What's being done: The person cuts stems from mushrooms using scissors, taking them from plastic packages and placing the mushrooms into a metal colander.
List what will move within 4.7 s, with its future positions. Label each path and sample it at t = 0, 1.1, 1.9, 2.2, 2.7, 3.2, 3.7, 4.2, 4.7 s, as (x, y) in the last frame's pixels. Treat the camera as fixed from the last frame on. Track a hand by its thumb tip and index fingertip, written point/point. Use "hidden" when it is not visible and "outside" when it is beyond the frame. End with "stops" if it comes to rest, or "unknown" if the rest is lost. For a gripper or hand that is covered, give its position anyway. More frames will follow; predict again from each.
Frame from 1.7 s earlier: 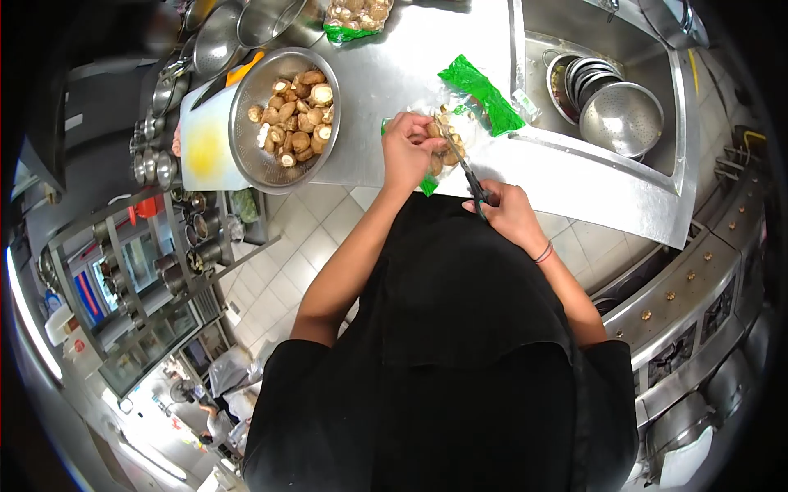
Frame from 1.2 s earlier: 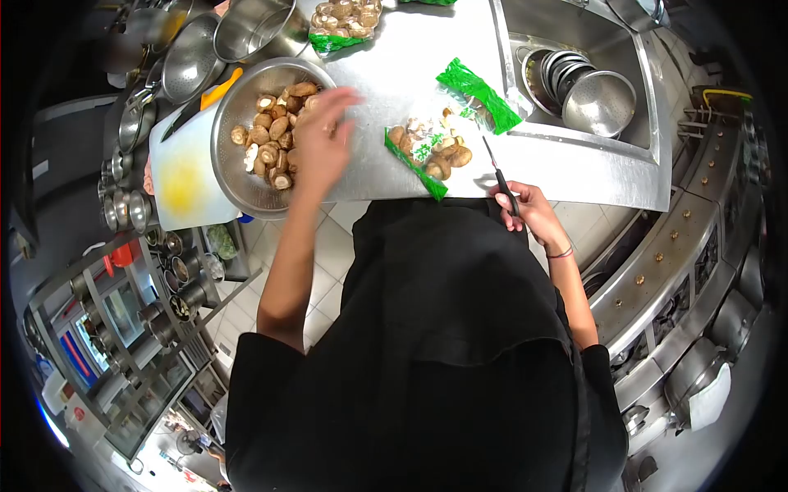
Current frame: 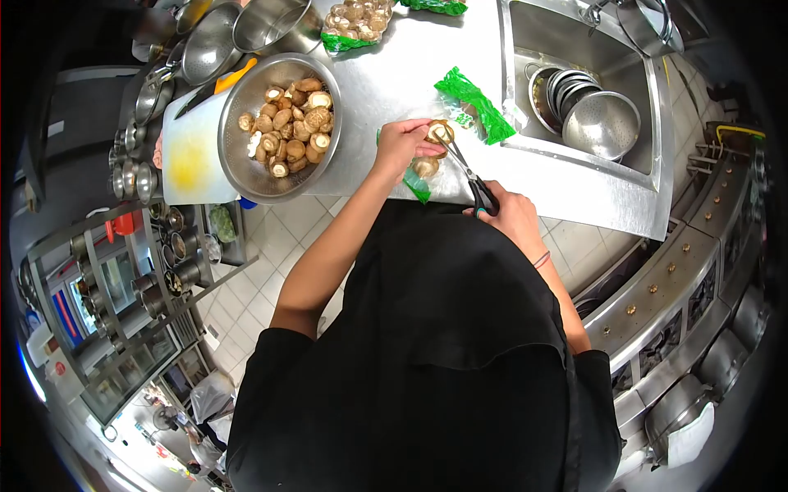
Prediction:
black-handled scissors: (470, 176) (442, 181) (374, 148) (521, 151) (483, 171) (476, 172) (464, 181) (491, 183) (479, 184)
brown mushroom: (440, 133) (379, 124) hidden hidden hidden hidden hidden hidden hidden
brown mushroom: hidden hidden hidden hidden (430, 135) (434, 127) (432, 138) (311, 126) (292, 131)
left hand: (428, 127)/(434, 124) (365, 129)/(364, 118) (263, 144)/(261, 132) (427, 143)/(445, 134) (419, 128)/(430, 117) (436, 137)/(425, 121) (440, 153)/(425, 129) (303, 138)/(293, 118) (414, 138)/(416, 128)
right hand: (474, 213)/(485, 190) (435, 211)/(439, 188) (379, 179)/(379, 172) (507, 180)/(505, 166) (474, 214)/(489, 182) (479, 208)/(490, 191) (468, 211)/(473, 200) (486, 211)/(488, 203) (484, 209)/(484, 205)

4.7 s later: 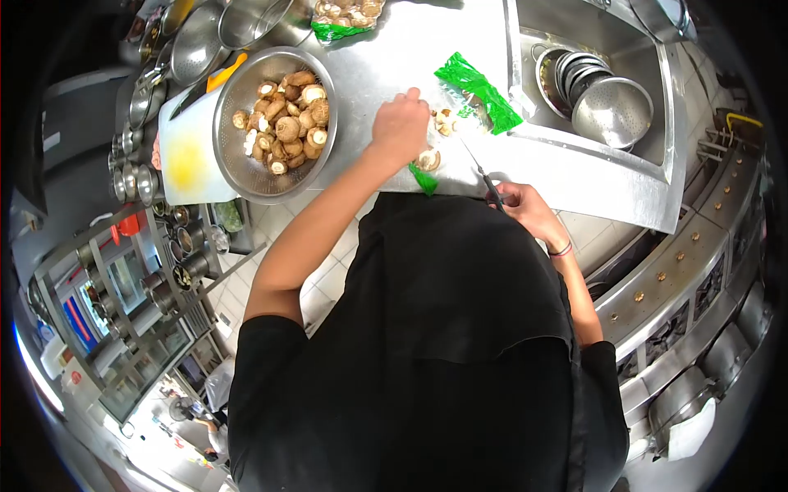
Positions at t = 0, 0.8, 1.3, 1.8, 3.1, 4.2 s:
black-handled scissors: (485, 178) (447, 158) (472, 175) (441, 167) (471, 160) (475, 158)
opened green and clear plastic bag: (456, 116) (456, 116) (456, 116) (456, 116) (456, 116) (431, 118)
left hand: (416, 130)/(417, 119) (398, 142)/(405, 122) (420, 134)/(411, 122) (396, 135)/(396, 112) (374, 118)/(369, 103) (412, 134)/(422, 117)
right hand: (490, 204)/(491, 200) (452, 156)/(448, 188) (469, 203)/(489, 212) (440, 178)/(446, 202) (466, 179)/(475, 186) (471, 190)/(496, 188)

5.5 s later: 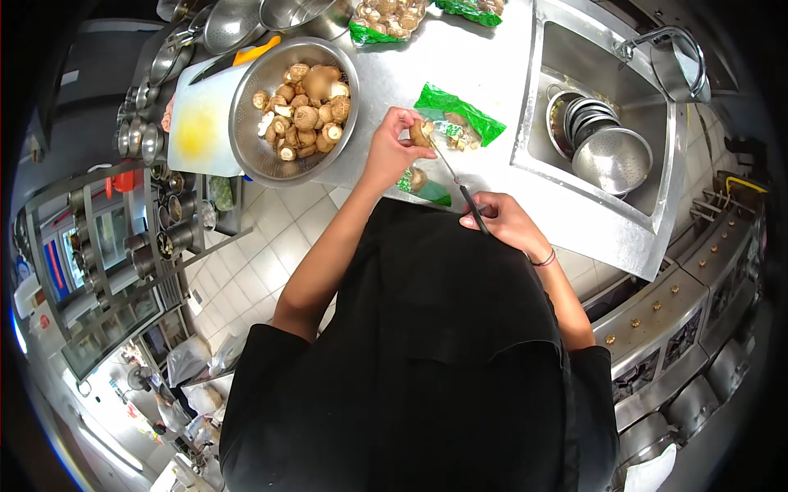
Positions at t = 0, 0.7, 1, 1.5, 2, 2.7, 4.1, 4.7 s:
black-handled scissors: (462, 188) (463, 185) (459, 184) (471, 182) (490, 172) (458, 187) (533, 209) (474, 189)
brown mushroom: hidden hidden hidden hidden (463, 117) (430, 139) hidden hidden
left hand: (434, 152)/(412, 123) (422, 151)/(411, 124) (433, 154)/(419, 127) (326, 120)/(320, 99) (447, 127)/(453, 111) (433, 158)/(428, 122) (478, 139)/(470, 122) (424, 145)/(423, 125)
right hand: (460, 219)/(473, 220) (462, 212)/(466, 218) (455, 213)/(467, 217) (481, 185)/(471, 210) (479, 191)/(481, 196) (455, 224)/(481, 222) (519, 236)/(517, 223) (469, 229)/(487, 218)

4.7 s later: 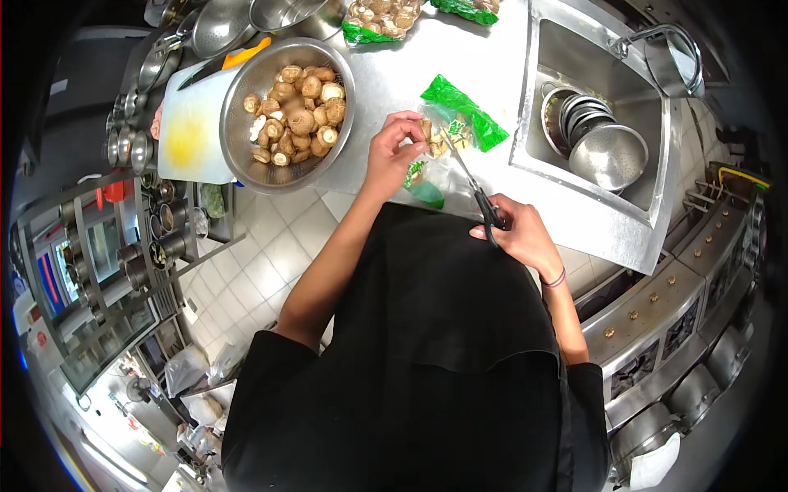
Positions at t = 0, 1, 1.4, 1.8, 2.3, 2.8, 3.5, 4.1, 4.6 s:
black-handled scissors: (477, 191) (498, 198) (513, 208) (464, 195) (502, 200) (468, 210) (497, 195) (494, 211) (461, 197)
brown mushroom: (425, 129) (296, 122) hidden hidden hidden hidden hidden hidden hidden
left hand: (424, 147)/(423, 126) (292, 114)/(283, 88) (432, 158)/(440, 154) (418, 160)/(417, 156) (434, 159)/(430, 137) (419, 166)/(416, 142) (301, 133)/(283, 110) (408, 172)/(409, 159) (405, 163)/(405, 160)
right hand: (473, 232)/(490, 220) (492, 228)/(495, 227) (511, 227)/(509, 219) (471, 222)/(474, 222) (498, 216)/(487, 187) (468, 252)/(486, 234) (486, 225)/(487, 219) (483, 233)/(487, 220) (465, 233)/(483, 224)

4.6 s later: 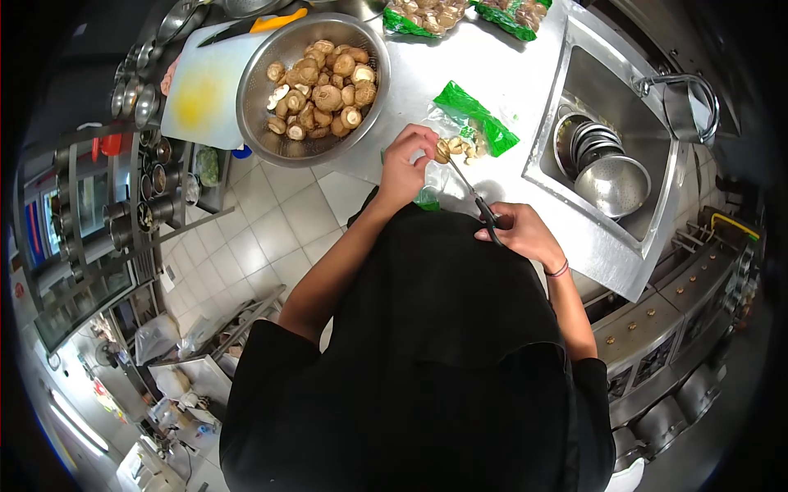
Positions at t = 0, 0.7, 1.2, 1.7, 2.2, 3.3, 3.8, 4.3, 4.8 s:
black-handled scissors: (478, 200) (515, 197) (504, 192) (489, 173) (490, 179) (481, 174) (473, 208) (435, 208) (453, 205)
opened green and clear plastic bag: (461, 139) (461, 139) (431, 134) (428, 123) (437, 129) (412, 135) (426, 142) stops
brown mushroom: (400, 152) (400, 152) hidden hidden hidden hidden (390, 157) (416, 146) (416, 147)
left hand: (428, 158)/(430, 154) (337, 116)/(334, 95) (405, 177)/(410, 164) (430, 148)/(422, 141) (406, 153)/(401, 147) (404, 164)/(393, 150) (391, 157)/(397, 148) (411, 158)/(416, 133) (413, 158)/(409, 134)
right hand: (478, 235)/(494, 230) (508, 223)/(510, 218) (500, 217)/(500, 212) (490, 194)/(488, 189) (488, 195)/(490, 201) (475, 172)/(466, 178) (458, 238)/(466, 226) (421, 238)/(446, 232) (447, 231)/(460, 231)

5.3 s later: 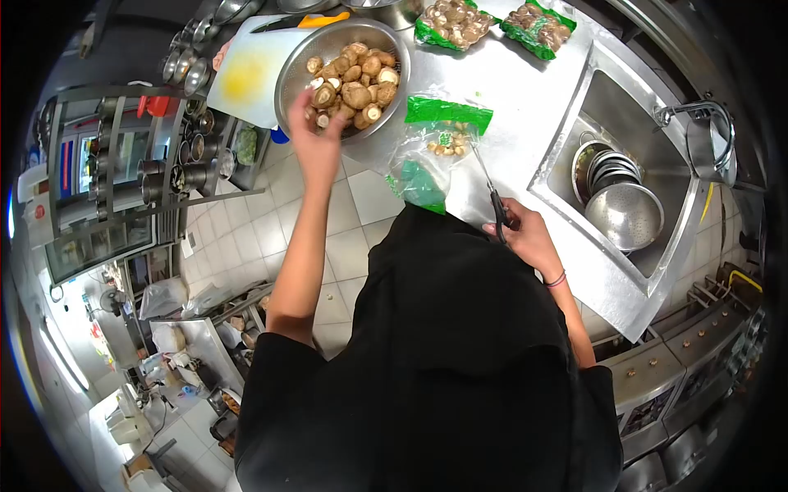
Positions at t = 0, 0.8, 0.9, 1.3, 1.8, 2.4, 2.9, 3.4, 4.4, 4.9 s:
black-handled scissors: (494, 194) (517, 172) (502, 165) (483, 177) (481, 159) (481, 159) (481, 159) (481, 159) hidden hidden
opened green and clear plastic bag: (437, 148) (466, 121) (459, 127) (444, 137) (524, 92) hidden hidden hidden hidden hidden
green and clear mushroom package: (456, 25) (456, 25) (456, 25) (456, 25) (456, 25) (461, 55) (481, 72) (464, 135) hidden hidden
left hand: (340, 109)/(318, 90) (447, 134)/(476, 116) (439, 130)/(461, 118) (419, 145)/(433, 126) (508, 100)/(528, 84) (464, 78)/(475, 45) (461, 87)/(461, 58) (475, 188)/(480, 157) outside outside
right hand: (486, 226)/(496, 207) (520, 197)/(534, 185) (513, 184)/(518, 174) (492, 175)/(489, 165) (511, 98)/(522, 74) unknown

